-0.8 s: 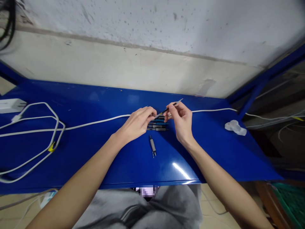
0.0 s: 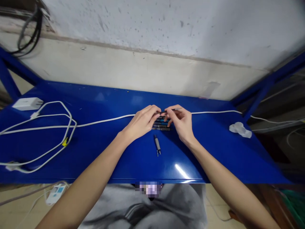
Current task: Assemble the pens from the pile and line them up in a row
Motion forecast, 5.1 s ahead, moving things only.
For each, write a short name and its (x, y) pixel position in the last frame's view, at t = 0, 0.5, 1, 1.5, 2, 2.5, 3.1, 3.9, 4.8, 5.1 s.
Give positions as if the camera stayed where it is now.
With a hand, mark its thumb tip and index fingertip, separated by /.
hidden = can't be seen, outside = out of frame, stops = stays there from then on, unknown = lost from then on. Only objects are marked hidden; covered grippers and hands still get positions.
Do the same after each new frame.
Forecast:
slim dark pen with silver tip: (161, 113) (160, 115) (160, 116) (158, 116) (149, 113) (150, 113) (150, 113) (154, 114) (154, 116) (152, 114)
short gray pen piece: (157, 144) (157, 144) (157, 144) (157, 144) (157, 144) (157, 144) (154, 143) (152, 148) stops
left hand: (158, 114)/(161, 115) (158, 114)/(159, 115) (159, 117)/(159, 119) (159, 118)/(162, 116) (155, 113)/(160, 113) (155, 113)/(159, 113) (155, 113)/(159, 114) (157, 114)/(160, 114) (164, 118)/(161, 121) (161, 115)/(163, 113)
right hand: (168, 109)/(166, 111) (164, 113)/(167, 114) (162, 115)/(165, 121) (160, 116)/(164, 125) (161, 129)/(165, 131) (156, 153)/(158, 154) (156, 146)/(158, 150) (168, 113)/(169, 111) (164, 117)/(165, 121) (167, 112)/(167, 120)

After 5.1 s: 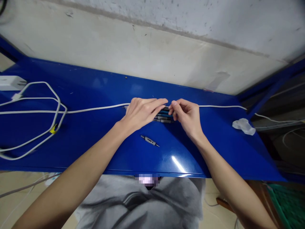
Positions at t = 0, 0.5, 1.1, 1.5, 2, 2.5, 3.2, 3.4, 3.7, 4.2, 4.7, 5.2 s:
short gray pen piece: (150, 141) (150, 141) (156, 131) (172, 105) (174, 107) (172, 109) hidden hidden hidden hidden hidden hidden
left hand: (163, 106)/(165, 103) (159, 102)/(161, 102) (158, 103)/(160, 104) (160, 105)/(161, 106) (162, 106)/(163, 107) (159, 110)/(166, 107) (162, 117)/(184, 101) (163, 113)/(179, 97) (164, 105)/(164, 104) (167, 109)/(164, 109) (163, 106)/(163, 105) (162, 106)/(162, 105)
right hand: (170, 102)/(170, 112) (147, 138)/(156, 135) (154, 133)/(153, 131) (170, 107)/(166, 103) (170, 106)/(170, 104) (166, 110)/(168, 107) (168, 108)/(167, 121) (172, 105)/(169, 113) (177, 101)/(174, 113) (172, 102)/(172, 117) (170, 105)/(174, 120) (169, 106)/(174, 118)

